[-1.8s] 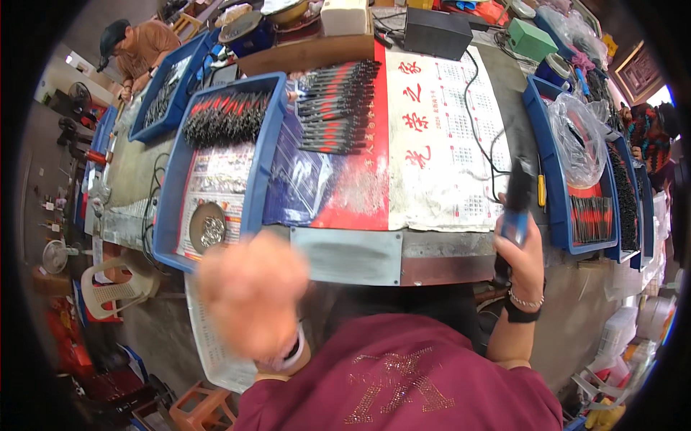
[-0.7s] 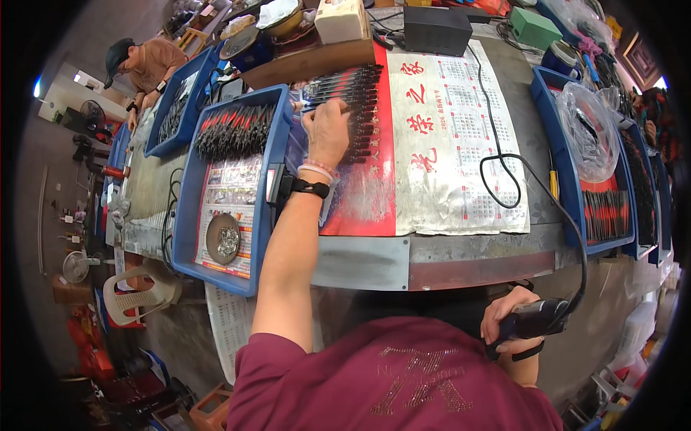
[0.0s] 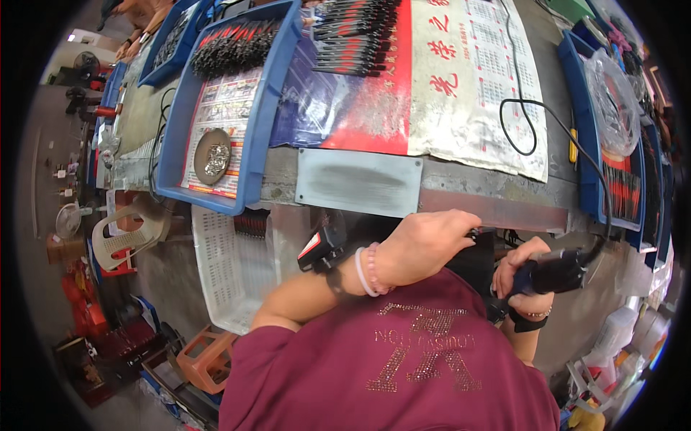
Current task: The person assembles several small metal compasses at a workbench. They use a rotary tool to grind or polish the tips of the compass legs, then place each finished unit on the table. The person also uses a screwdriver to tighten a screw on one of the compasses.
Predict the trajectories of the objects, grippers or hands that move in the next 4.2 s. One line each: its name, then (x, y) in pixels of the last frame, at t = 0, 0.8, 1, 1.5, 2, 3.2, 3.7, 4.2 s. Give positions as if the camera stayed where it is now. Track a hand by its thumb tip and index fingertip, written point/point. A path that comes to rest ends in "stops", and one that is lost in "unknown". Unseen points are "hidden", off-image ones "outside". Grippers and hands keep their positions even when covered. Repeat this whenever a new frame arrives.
blue and black electric screwdriver: (542, 277) (492, 242) (487, 237) (482, 246) (490, 242) (476, 284) (463, 263) hidden
black and red drawing compass: (473, 233) (427, 246) (428, 244) (432, 245) (437, 242) (443, 238) stops
left hand: (465, 238)/(471, 220) (425, 222)/(445, 232) (424, 217)/(446, 233) (427, 222)/(447, 236) (433, 225)/(451, 240) (445, 239)/(458, 239) stops
right hand: (508, 303)/(517, 256) (465, 263)/(472, 223) (462, 259)/(468, 217) (455, 268)/(457, 223) (458, 267)/(461, 230) (450, 344)/(506, 306) (440, 315)/(475, 261) unknown

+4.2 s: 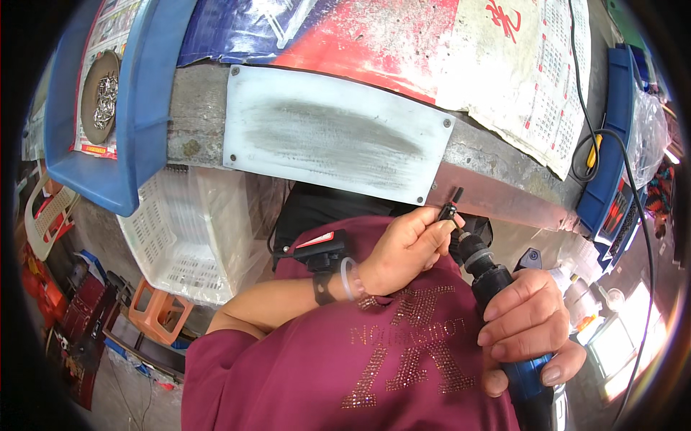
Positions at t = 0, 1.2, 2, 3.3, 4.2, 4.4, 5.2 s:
blue and black electric screwdriver: hidden (516, 330) (540, 340) (530, 318) (548, 220) (523, 209) (527, 224)
black and red drawing compass: (444, 219) (444, 223) (442, 219) (440, 223) (425, 250) (439, 249) (454, 239)
left hand: (449, 227)/(462, 224) (449, 232)/(457, 229) (446, 226)/(456, 226) (446, 229)/(455, 230) (436, 212)/(458, 246) (453, 238)/(453, 255) (453, 246)/(458, 223)

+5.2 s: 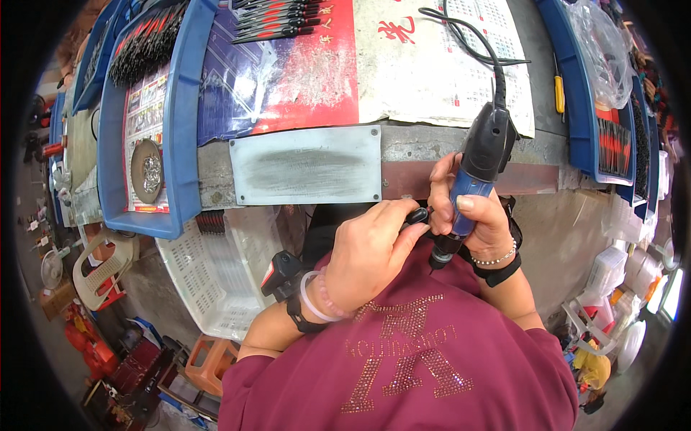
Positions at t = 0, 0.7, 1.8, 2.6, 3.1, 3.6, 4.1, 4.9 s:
blue and black electric screwdriver: (473, 183) (489, 196) (492, 181) (529, 174) (523, 182) (524, 187) (526, 192) (519, 199)
black and red drawing compass: (410, 220) (413, 232) (425, 219) (317, 118) (313, 86) (300, 81) stops
left hand: (418, 229)/(413, 207) (422, 240)/(419, 218) (424, 227)/(434, 211) (331, 103)/(333, 83) (323, 69)/(309, 61) (295, 66)/(282, 57) (267, 62)/(272, 57) (262, 6)/outside
right hand: (464, 199)/(437, 172) (482, 217)/(450, 184) (486, 188)/(462, 162) (520, 178)/(503, 143) (513, 190)/(497, 150) (513, 201)/(498, 160) (513, 207)/(499, 166) (503, 213)/(492, 174)

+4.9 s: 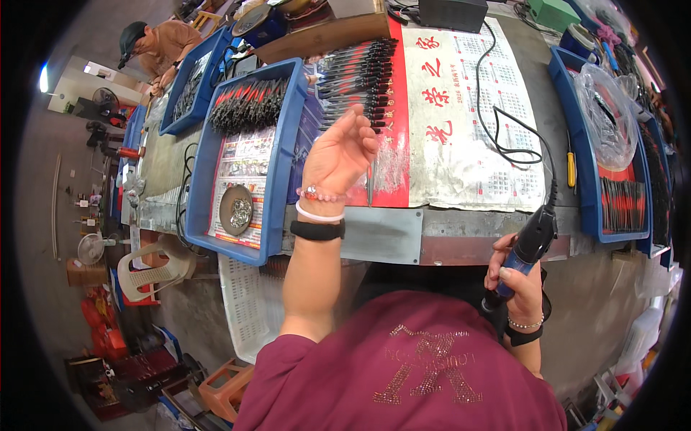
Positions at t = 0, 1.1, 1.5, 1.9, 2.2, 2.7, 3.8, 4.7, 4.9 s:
blue and black electric screwdriver: (518, 262) (515, 230) (522, 284) (529, 263) (532, 283) (533, 289) (524, 286) (495, 277) (489, 275)
black and red drawing compass: hidden hidden hidden hidden hidden hidden (354, 66) (428, 291) (432, 288)
left hand: (346, 114)/(358, 107) (540, 273)/(557, 264) (548, 295)/(566, 283) (523, 235)/(534, 214) (376, 103)/(375, 94) (360, 93)/(357, 82) (362, 70)/(352, 61) (430, 273)/(447, 282) (430, 266)/(448, 280)
right hand: (502, 273)/(500, 244) (482, 285)/(474, 249) (479, 291)/(468, 254) (508, 294)/(491, 251) (530, 304)/(513, 265) (527, 310)/(514, 272) (511, 314)/(498, 277) (468, 303)/(473, 269) (462, 299)/(467, 267)

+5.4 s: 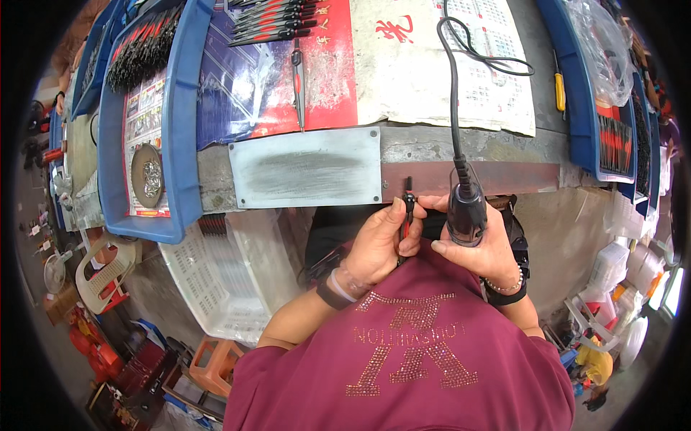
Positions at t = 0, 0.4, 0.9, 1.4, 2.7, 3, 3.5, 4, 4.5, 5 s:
blue and black electric screwdriver: (466, 215) (460, 222) (486, 186) (482, 185) (452, 266) (446, 261) (443, 251) (436, 251) (458, 250) (464, 261)
black and red drawing compass: (406, 223) (407, 223) (412, 214) (416, 211) (421, 212) (422, 213) (424, 214) (423, 218) (419, 214) (418, 213)
left hand: (395, 198)/(420, 213) (399, 200)/(427, 214) (410, 209)/(431, 217) (418, 212)/(433, 218) (424, 217)/(437, 217) (425, 216)/(438, 219) (427, 219)/(438, 223) (429, 221)/(431, 232) (424, 219)/(433, 222) (421, 218)/(432, 220)
right hand: (435, 247)/(436, 206) (431, 254)/(428, 216) (446, 219)/(449, 172) (439, 215)/(444, 167) (439, 341)/(470, 268) (449, 341)/(436, 286) (434, 329)/(454, 239) (417, 326)/(444, 254) (446, 327)/(489, 240) (455, 336)/(487, 251)

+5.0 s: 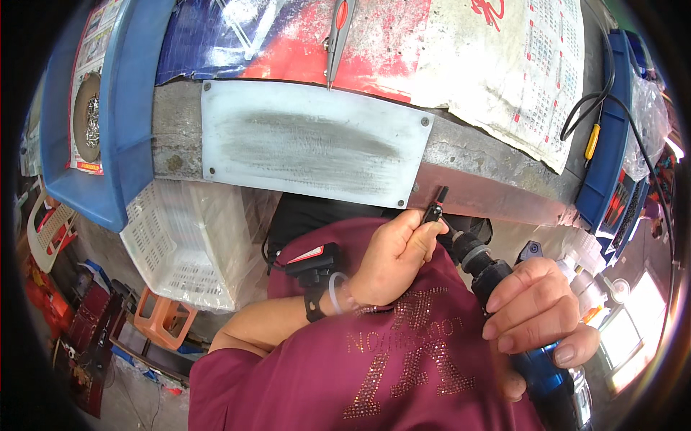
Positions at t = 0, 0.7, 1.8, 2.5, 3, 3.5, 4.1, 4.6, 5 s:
blue and black electric screwdriver: (523, 339) (520, 328) (533, 325) (519, 328) (533, 318) (589, 284) (524, 220) (519, 223) (509, 223)
black and red drawing compass: (430, 219) (430, 223) (430, 222) (431, 223) (428, 222) (410, 235) (441, 243) (444, 244) (422, 269)
left hand: (434, 227)/(443, 230) (435, 231)/(442, 231) (436, 231)/(441, 230) (437, 232)/(440, 229) (436, 230)/(443, 230) (415, 201)/(445, 226) (440, 251)/(443, 226) (449, 248)/(445, 227) (438, 230)/(446, 264)
right hand: (489, 398)/(563, 356) (486, 395)/(557, 346) (501, 390)/(576, 338) (488, 391)/(553, 345) (504, 377)/(566, 318) (580, 304)/(597, 207) (520, 235)/(482, 189) (518, 233)/(484, 194) (517, 218)/(479, 191)

